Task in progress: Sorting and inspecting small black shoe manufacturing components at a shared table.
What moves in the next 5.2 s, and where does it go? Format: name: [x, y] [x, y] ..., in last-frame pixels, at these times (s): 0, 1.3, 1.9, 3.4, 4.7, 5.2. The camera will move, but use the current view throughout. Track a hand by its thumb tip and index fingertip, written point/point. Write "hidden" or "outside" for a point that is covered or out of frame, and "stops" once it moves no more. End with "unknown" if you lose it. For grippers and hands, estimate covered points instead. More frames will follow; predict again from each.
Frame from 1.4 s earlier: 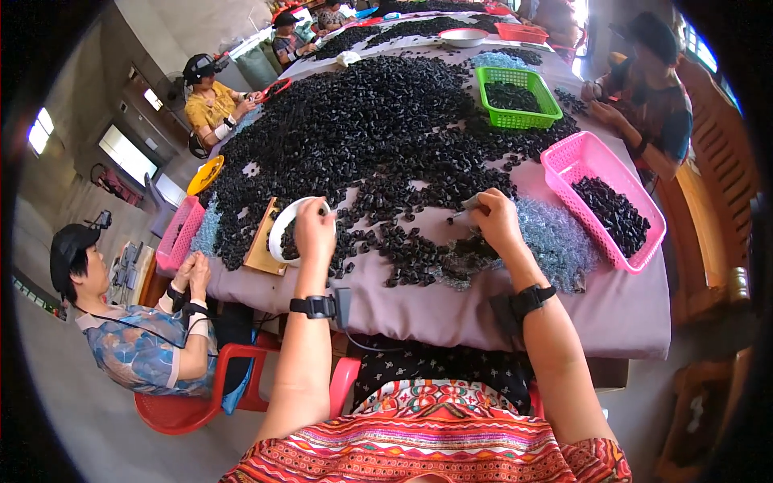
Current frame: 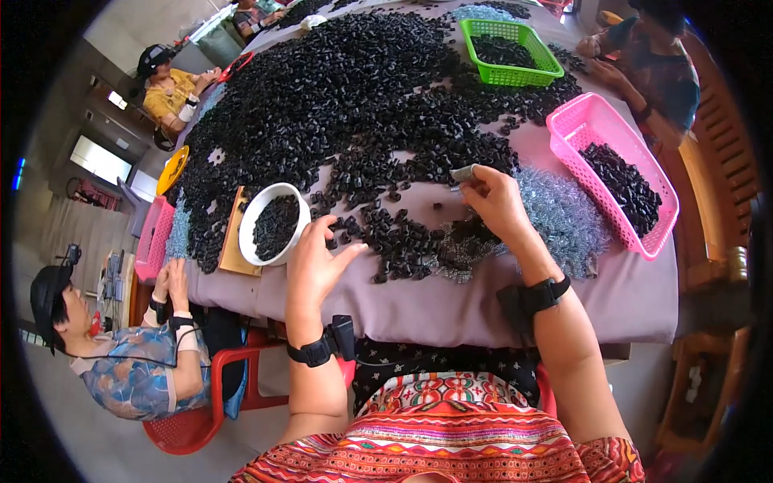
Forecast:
small black plastic component: hidden hidden hidden [446, 186] [447, 180] [462, 186]
left hand: [359, 247]/[332, 217] [423, 256]/[410, 207] [409, 173]/[393, 153] [444, 195]/[444, 184] [441, 180]/[444, 171] [460, 189]/[464, 190]
right hand: [468, 190]/[461, 176] [471, 185]/[467, 176] [452, 209]/[438, 200] [452, 178]/[449, 169] [456, 185]/[459, 176] [468, 181]/[462, 160]

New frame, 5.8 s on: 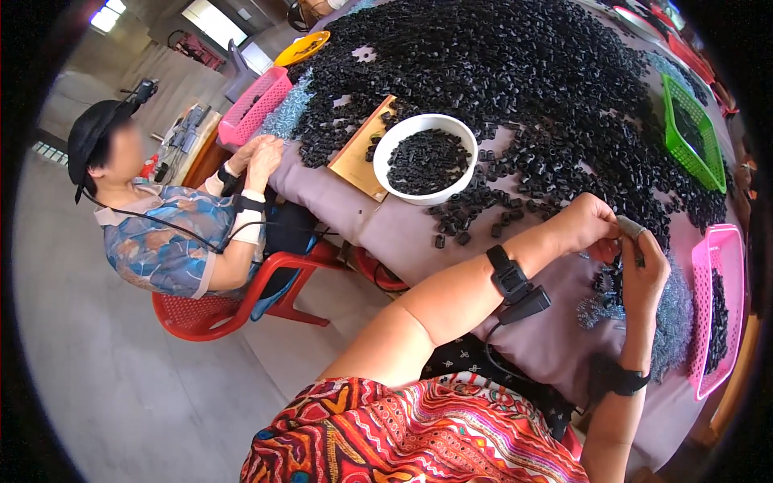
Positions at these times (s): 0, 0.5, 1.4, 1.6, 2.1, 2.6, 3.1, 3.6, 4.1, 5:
small black plastic component: [618, 226] [616, 200] [620, 236] [625, 242] [616, 212] [609, 197] [602, 192] [621, 237] stops
left hand: [620, 229]/[617, 238] [616, 204]/[615, 210] [617, 240]/[618, 242] [620, 244]/[621, 245] [614, 218]/[616, 213] [607, 201]/[609, 197] [602, 196]/[605, 194] [617, 238]/[618, 241] [616, 239]/[618, 241] [613, 231]/[614, 239]
right hand: [629, 239]/[629, 224] [613, 280]/[618, 266] [630, 230]/[632, 219] [638, 230]/[640, 219] [628, 236]/[627, 225] [619, 248]/[620, 239] [606, 257]/[609, 244] [627, 232]/[626, 220] [624, 238]/[623, 238] [603, 245]/[619, 230]

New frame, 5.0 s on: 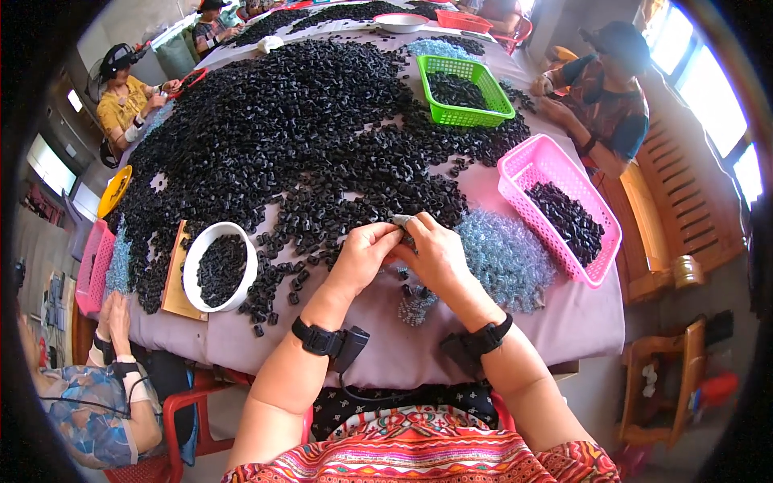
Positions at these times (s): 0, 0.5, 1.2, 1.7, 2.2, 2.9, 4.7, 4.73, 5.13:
left hand: [399, 232]/[407, 237] [401, 230]/[410, 244] [401, 276]/[402, 264] [392, 260]/[391, 251] [398, 248]/[402, 237] [403, 251]/[402, 238] [404, 244]/[405, 232] stops
right hand: [397, 248]/[405, 227] [395, 250]/[404, 232] [451, 216]/[448, 208] [421, 251]/[421, 241] [422, 241]/[426, 234] [422, 243]/[427, 236] [412, 231]/[413, 227] [412, 231]/[413, 227] [406, 227]/[411, 229]

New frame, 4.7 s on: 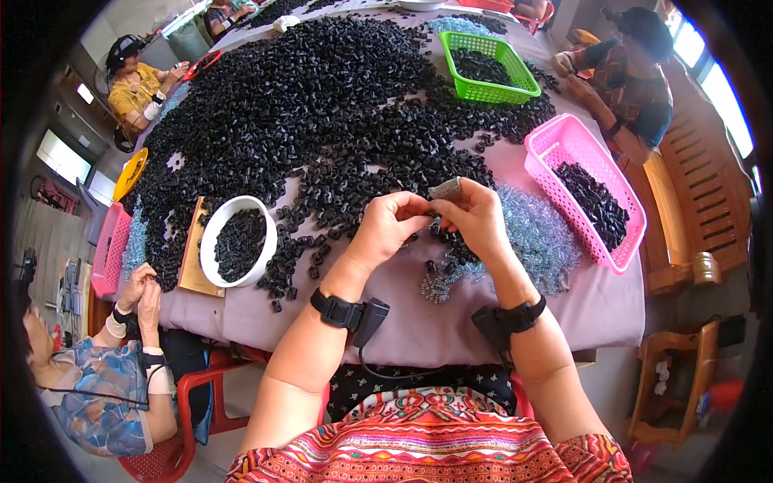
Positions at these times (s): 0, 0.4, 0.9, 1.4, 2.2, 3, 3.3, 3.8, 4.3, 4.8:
small black plastic component: [432, 213] [433, 217] [395, 180] [398, 184] [396, 185] [425, 207] [430, 212] [426, 210] [433, 220] hidden
left hand: [429, 219]/[431, 208] [428, 218]/[431, 205] [390, 183]/[391, 174] [395, 188]/[396, 179] [393, 189]/[391, 182] [422, 216]/[424, 206] [428, 213]/[429, 208] [419, 205]/[421, 203] [427, 208]/[433, 222] [405, 209]/[397, 194]
right hand: [436, 205]/[437, 201] [430, 201]/[435, 203] [421, 227]/[426, 215] [417, 242]/[414, 233] [411, 241]/[414, 228] [432, 205]/[430, 199] [437, 204]/[438, 202] [419, 222]/[424, 202] [422, 226]/[438, 214] [587, 163]/[587, 156]

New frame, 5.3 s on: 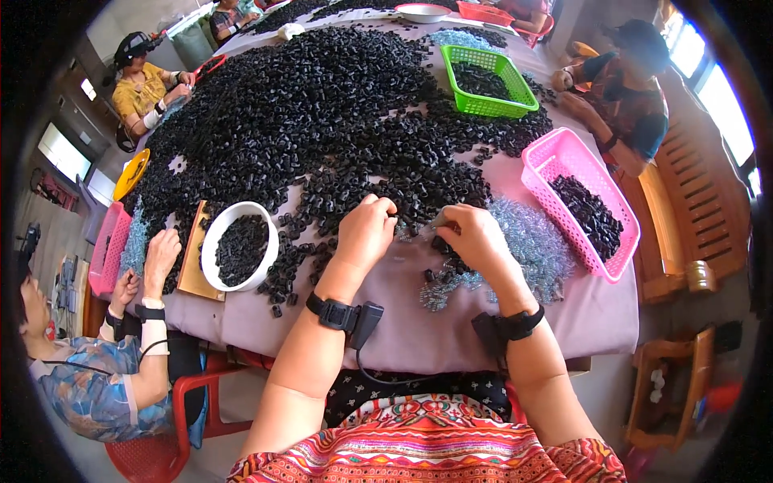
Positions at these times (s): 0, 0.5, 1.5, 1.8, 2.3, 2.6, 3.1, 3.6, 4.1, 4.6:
small black plastic component: hidden hidden [421, 220] [420, 211] [423, 213] [421, 211] [427, 227] [423, 212] [402, 196] [402, 197]
left hand: [393, 218]/[391, 210] [399, 220]/[394, 216] [418, 225]/[425, 218] [416, 211]/[421, 205] [418, 209]/[421, 208] [414, 207]/[415, 205] [424, 222]/[426, 219] [416, 214]/[418, 212] [398, 195]/[399, 195] [399, 198]/[400, 197]
right hand: [441, 230]/[447, 225] [426, 241]/[425, 235] [431, 222]/[433, 219] [427, 225]/[432, 222] [432, 218]/[436, 216] [433, 217]/[437, 215] [431, 219]/[434, 217] [434, 218]/[434, 206] [446, 216]/[444, 206] [452, 217]/[449, 204]

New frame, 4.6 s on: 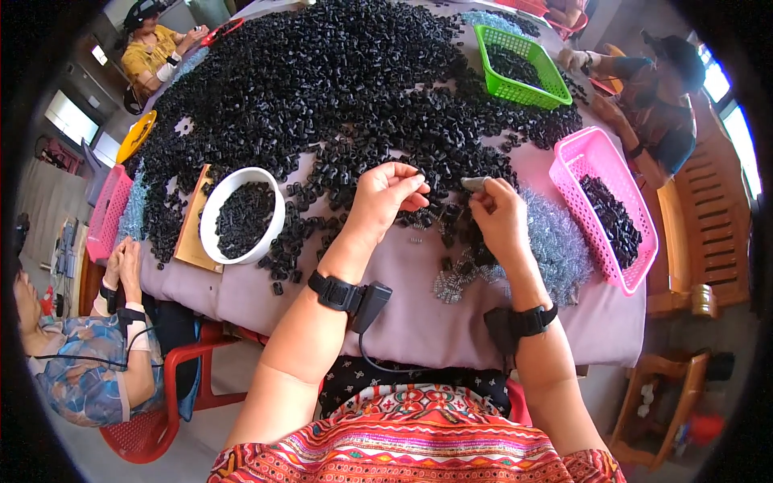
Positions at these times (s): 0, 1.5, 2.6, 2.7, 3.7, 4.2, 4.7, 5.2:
small black plastic component: [423, 175] [423, 180] [460, 202] [458, 202] [447, 204] [455, 213] stops
left hand: [419, 176]/[420, 174] [420, 180]/[419, 177] [454, 206]/[456, 201] [455, 206]/[457, 202] [440, 196]/[450, 195] [449, 208]/[453, 217] [447, 210]/[449, 221] [451, 203]/[456, 218]
right hand: [473, 202]/[472, 187] [461, 219]/[459, 204] [467, 192]/[464, 184] [466, 193]/[463, 185] [436, 221]/[444, 192] [435, 225]/[454, 210] [434, 225]/[452, 215] [440, 219]/[452, 203]

